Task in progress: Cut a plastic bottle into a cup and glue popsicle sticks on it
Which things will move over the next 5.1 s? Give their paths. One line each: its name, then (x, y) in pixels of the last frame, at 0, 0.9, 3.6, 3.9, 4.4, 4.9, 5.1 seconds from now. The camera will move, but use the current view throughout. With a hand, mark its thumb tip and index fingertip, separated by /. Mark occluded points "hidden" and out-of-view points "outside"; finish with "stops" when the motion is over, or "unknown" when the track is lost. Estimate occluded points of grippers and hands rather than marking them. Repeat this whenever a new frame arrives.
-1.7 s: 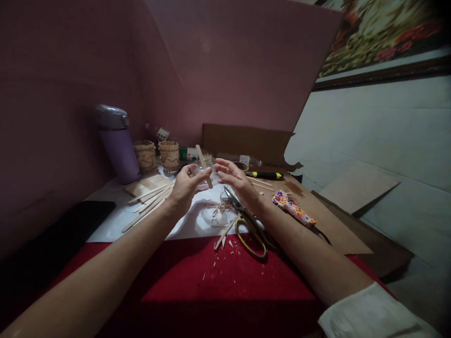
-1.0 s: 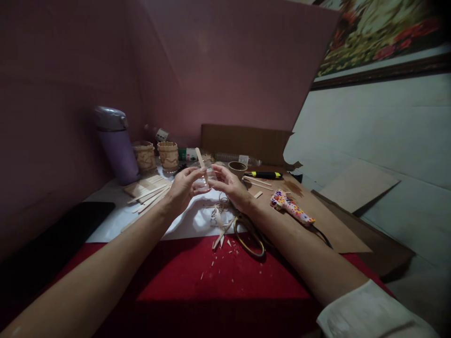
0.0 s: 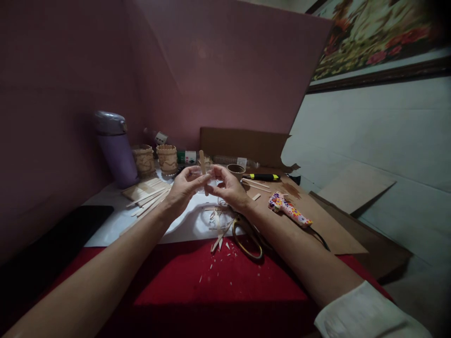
clear plastic bottle cup: (202, 177) (201, 177) (180, 161) (202, 179) (201, 176) (203, 178) (206, 178)
wooden popsicle stick: (204, 171) (203, 171) (179, 153) (201, 171) (204, 173) (201, 169) (200, 168)
floral hot glue gun: (287, 208) (287, 208) (287, 208) (287, 208) (283, 199) (314, 158) (294, 147)
left hand: (211, 175)/(206, 168) (210, 173)/(200, 168) (181, 155)/(175, 159) (204, 170)/(202, 173) (207, 172)/(202, 173) (204, 171)/(206, 175) (203, 168)/(209, 176)
right hand: (203, 185)/(208, 167) (214, 170)/(222, 173) (224, 195)/(216, 197) (289, 196)/(290, 196) (281, 210)/(283, 209) (303, 177)/(305, 185) (290, 179)/(289, 194)

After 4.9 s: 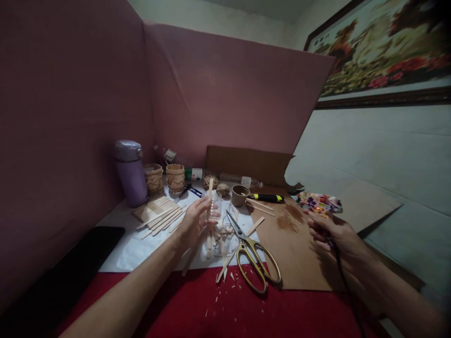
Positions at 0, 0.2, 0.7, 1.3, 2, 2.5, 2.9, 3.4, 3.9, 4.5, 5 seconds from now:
clear plastic bottle cup: (212, 206) (215, 206) (218, 212) (218, 214) stops
wooden popsicle stick: (210, 196) (210, 196) (216, 200) stops
floral hot glue gun: (319, 207) (301, 211) (241, 223) (235, 223) (237, 221) (239, 221) (239, 221) (240, 219) (242, 219) stops
left hand: (214, 200)/(214, 201) (213, 198)/(217, 202) (218, 200)/(223, 206) unknown
right hand: (308, 212)/(310, 218) (296, 220)/(295, 230) (243, 240)/(261, 246) (237, 243)/(253, 244) (236, 243)/(252, 242) (235, 242)/(252, 243) (236, 241)/(254, 243) (234, 241)/(251, 242) (234, 241)/(251, 240) (235, 238)/(251, 237) (236, 241)/(248, 239)

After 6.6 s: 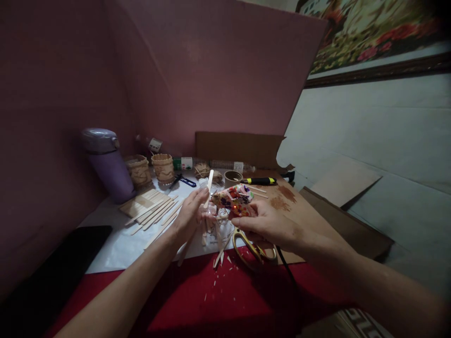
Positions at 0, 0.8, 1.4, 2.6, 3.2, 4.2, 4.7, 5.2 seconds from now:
floral hot glue gun: (234, 199) (236, 197) (237, 196) (241, 192) (241, 191) (242, 188) (244, 187) (246, 185)
right hand: (228, 223)/(245, 221) (229, 222)/(243, 219) (232, 218)/(247, 219) (235, 213)/(246, 216) (236, 210)/(248, 215) (239, 209)/(250, 213) unknown

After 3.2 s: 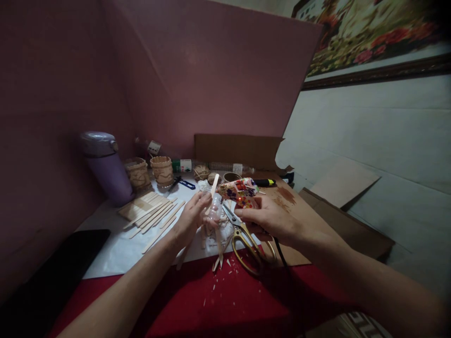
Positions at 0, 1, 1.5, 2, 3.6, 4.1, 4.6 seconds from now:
floral hot glue gun: (240, 192) (241, 190) (243, 188) (245, 187) (232, 208) (269, 178) (279, 206)

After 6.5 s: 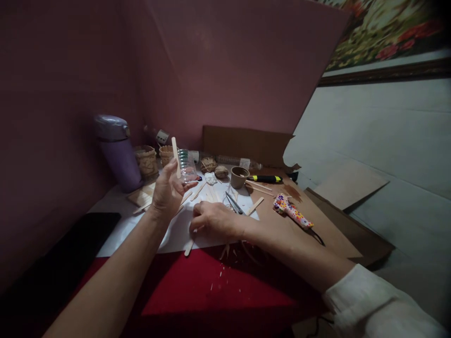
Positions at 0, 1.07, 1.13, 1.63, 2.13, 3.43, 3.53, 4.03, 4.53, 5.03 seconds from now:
clear plastic bottle cup: (186, 166) (219, 194) (219, 194) (220, 194) (221, 195) (222, 199) (222, 199) (222, 198) (223, 199) (221, 192)
wooden popsicle stick: (177, 159) (217, 182) (217, 182) (219, 183) (221, 183) (223, 188) (224, 188) (224, 187) (223, 187) (218, 184)
wooden popsicle stick: (192, 238) (228, 184) (228, 184) (229, 186) (227, 188) (229, 189) (229, 189) (230, 188) (229, 189) (226, 185)
left hand: (179, 159)/(185, 160) (220, 183)/(226, 185) (220, 184)/(227, 184) (221, 186)/(225, 182) (223, 188)/(223, 180) (230, 194)/(224, 185) (231, 194)/(225, 185) (231, 194)/(225, 185) (233, 196)/(223, 185) (225, 191)/(216, 181)
right hand: (197, 232)/(194, 232) (227, 168)/(230, 165) (225, 168)/(228, 165) (228, 167)/(229, 167) (225, 170)/(226, 171) (224, 173)/(226, 173) (225, 174)/(226, 173) (226, 172)/(227, 172) (224, 173)/(226, 173) (222, 168)/(222, 178)

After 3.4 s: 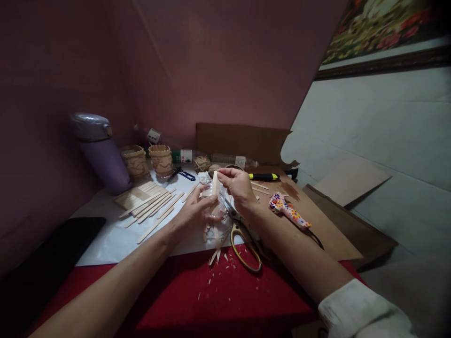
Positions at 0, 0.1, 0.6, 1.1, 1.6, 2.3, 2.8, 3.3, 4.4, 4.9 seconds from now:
clear plastic bottle cup: (212, 201) (212, 201) (212, 200) (213, 201) (211, 194) (209, 194) (208, 195) (201, 190) (192, 193) (193, 194)
wooden popsicle stick: (214, 189) (214, 189) (214, 188) (214, 188) (208, 185) (208, 185) (208, 184) (197, 179) (188, 180) (189, 180)
wooden popsicle stick: (216, 191) (217, 191) (217, 190) (217, 190) (212, 186) (212, 186) (212, 186) (200, 180) (188, 181) (189, 184)
left hand: (220, 196)/(215, 186) (220, 195)/(216, 186) (221, 196)/(216, 186) (223, 197)/(214, 186) (215, 193)/(207, 182) (215, 192)/(206, 181) (211, 188)/(208, 181) (207, 182)/(200, 177) (197, 180)/(194, 180) (199, 180)/(191, 180)
right hand: (215, 174)/(217, 173) (215, 174)/(217, 173) (216, 172)/(218, 172) (215, 173)/(217, 173) (211, 169)/(212, 178) (206, 179)/(209, 182) (206, 178)/(209, 181) (212, 174)/(208, 175) (204, 196)/(192, 190) (195, 200)/(194, 195)

